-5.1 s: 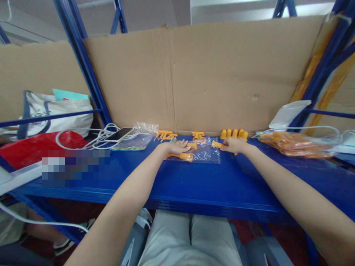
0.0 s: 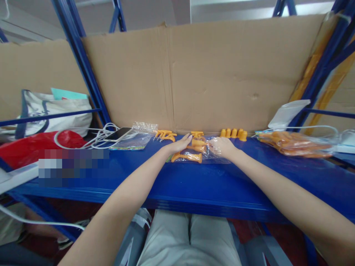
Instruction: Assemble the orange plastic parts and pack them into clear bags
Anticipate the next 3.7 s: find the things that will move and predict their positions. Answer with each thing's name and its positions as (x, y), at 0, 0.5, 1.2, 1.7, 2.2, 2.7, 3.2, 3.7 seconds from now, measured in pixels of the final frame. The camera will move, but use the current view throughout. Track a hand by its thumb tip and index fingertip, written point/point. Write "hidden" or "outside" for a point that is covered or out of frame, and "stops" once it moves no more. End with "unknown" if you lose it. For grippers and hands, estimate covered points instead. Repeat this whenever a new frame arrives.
left hand: (192, 135)/(192, 132) (196, 140)/(196, 138) (194, 138)/(194, 135) unknown
right hand: (210, 145)/(211, 146) (209, 147)/(203, 146) (207, 146)/(209, 141) (207, 146)/(207, 139) (205, 144)/(209, 145) (203, 145)/(207, 149) (203, 146)/(205, 151) (205, 145)/(206, 150)

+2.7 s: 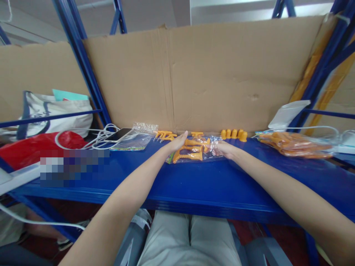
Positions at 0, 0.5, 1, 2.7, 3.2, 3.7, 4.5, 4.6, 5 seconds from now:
orange plastic horn-shaped part: (197, 134) (197, 134) (197, 134) hidden (217, 142) (221, 142) (224, 137) (221, 139) (227, 140)
orange plastic horn-shaped part: (197, 136) (197, 136) (197, 136) hidden (224, 148) (231, 150) (226, 149) (225, 149) (235, 150)
left hand: (187, 130)/(189, 132) (194, 139)/(192, 138) (193, 147)/(194, 141) (185, 151)/(189, 142) (188, 149)/(190, 142) (190, 147)/(192, 141) stops
right hand: (203, 146)/(207, 149) (203, 147)/(205, 151) (205, 146)/(206, 151) (198, 140)/(198, 138) (219, 146)/(216, 144) (231, 147)/(220, 143) (223, 140)/(226, 143) (220, 142)/(223, 147) (228, 145)/(230, 148)

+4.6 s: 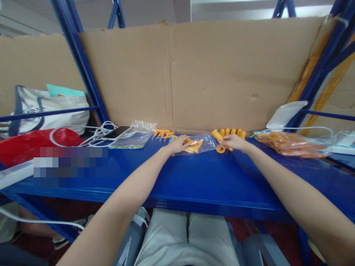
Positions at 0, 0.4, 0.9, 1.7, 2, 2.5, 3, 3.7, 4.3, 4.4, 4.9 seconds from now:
orange plastic horn-shaped part: (220, 138) (226, 139) (222, 141) (206, 145) (204, 145) (204, 147) (204, 147) (196, 146) (194, 145) (194, 145) hidden
orange plastic horn-shaped part: (224, 148) (233, 149) (244, 146) stops
left hand: (189, 144)/(189, 138) (188, 144)/(189, 138) (188, 144)/(189, 138) (189, 140)/(190, 136) (190, 138)/(190, 135) (195, 140)/(192, 136) (193, 142)/(190, 136) (189, 136)/(188, 133) (186, 133)/(188, 132) (185, 134)/(187, 132) (185, 140)/(184, 134)
right hand: (219, 141)/(222, 146) (227, 144)/(228, 148) (229, 139)/(227, 140) (211, 147)/(214, 151) (210, 147)/(210, 150) (205, 151)/(205, 153) (208, 146)/(205, 145) (210, 147)/(207, 145) (209, 151)/(205, 149) (209, 151)/(205, 149) (221, 143)/(213, 145)

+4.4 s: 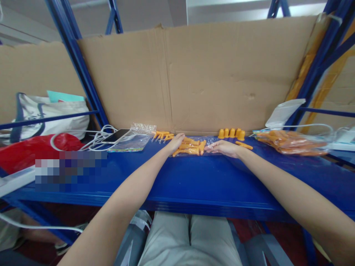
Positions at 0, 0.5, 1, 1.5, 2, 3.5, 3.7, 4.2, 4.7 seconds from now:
orange plastic horn-shaped part: (243, 146) (243, 146) (234, 148) (226, 139) (212, 144) (202, 146) (202, 146) (206, 147) (206, 148)
left hand: (184, 135)/(186, 133) (185, 141)/(183, 135) (184, 139)/(183, 137) (184, 140)/(183, 138) (185, 141)/(186, 138) (191, 140)/(191, 137) stops
right hand: (208, 151)/(204, 150) (220, 143)/(213, 145) (235, 147)/(232, 147) (231, 140)/(229, 140) (216, 144)/(214, 145) (206, 149)/(208, 152) (205, 150)/(205, 152) (207, 145)/(203, 142) (211, 146)/(213, 146)

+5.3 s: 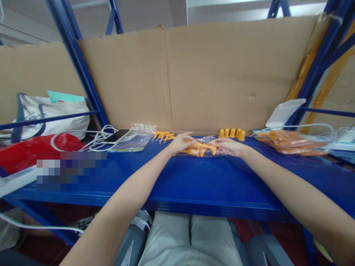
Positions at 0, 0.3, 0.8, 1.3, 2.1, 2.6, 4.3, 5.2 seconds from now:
clear plastic bag with orange parts: (198, 148) (198, 148) (196, 147) (195, 148) (197, 148) (200, 149) (206, 157) (201, 161)
left hand: (195, 142)/(196, 141) (195, 140)/(197, 141) (186, 133)/(188, 134) (190, 134)/(195, 140) (188, 139)/(192, 140) (181, 139)/(183, 143) (192, 147)/(191, 144) (187, 144)/(187, 145)
right hand: (210, 144)/(209, 144) (209, 145)/(207, 144) (206, 147)/(203, 144) (205, 147)/(203, 144) (212, 140)/(214, 143) (218, 142)/(218, 145) (217, 141)/(220, 146) (211, 145)/(212, 144)

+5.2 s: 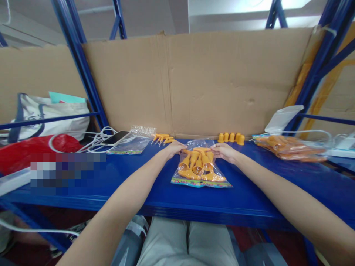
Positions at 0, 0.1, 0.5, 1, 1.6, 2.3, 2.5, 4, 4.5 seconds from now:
clear plastic bag with orange parts: (200, 165) (201, 165) (201, 165) (200, 166) (201, 165) (202, 167) (202, 167) (197, 157) (197, 157)
left hand: (187, 147)/(187, 148) (186, 148)/(186, 148) (189, 146)/(187, 145) (186, 151)/(187, 147) (183, 152)/(186, 156) (198, 153)/(205, 150) (204, 155)/(205, 149) (194, 144)/(193, 146) (198, 148)/(199, 146)
right hand: (210, 149)/(212, 148) (210, 149)/(212, 148) (210, 149)/(210, 146) (213, 150)/(213, 147) (213, 147)/(214, 152) (205, 150)/(200, 151) (204, 150)/(201, 151) (207, 148)/(207, 148) (206, 150)/(202, 149)

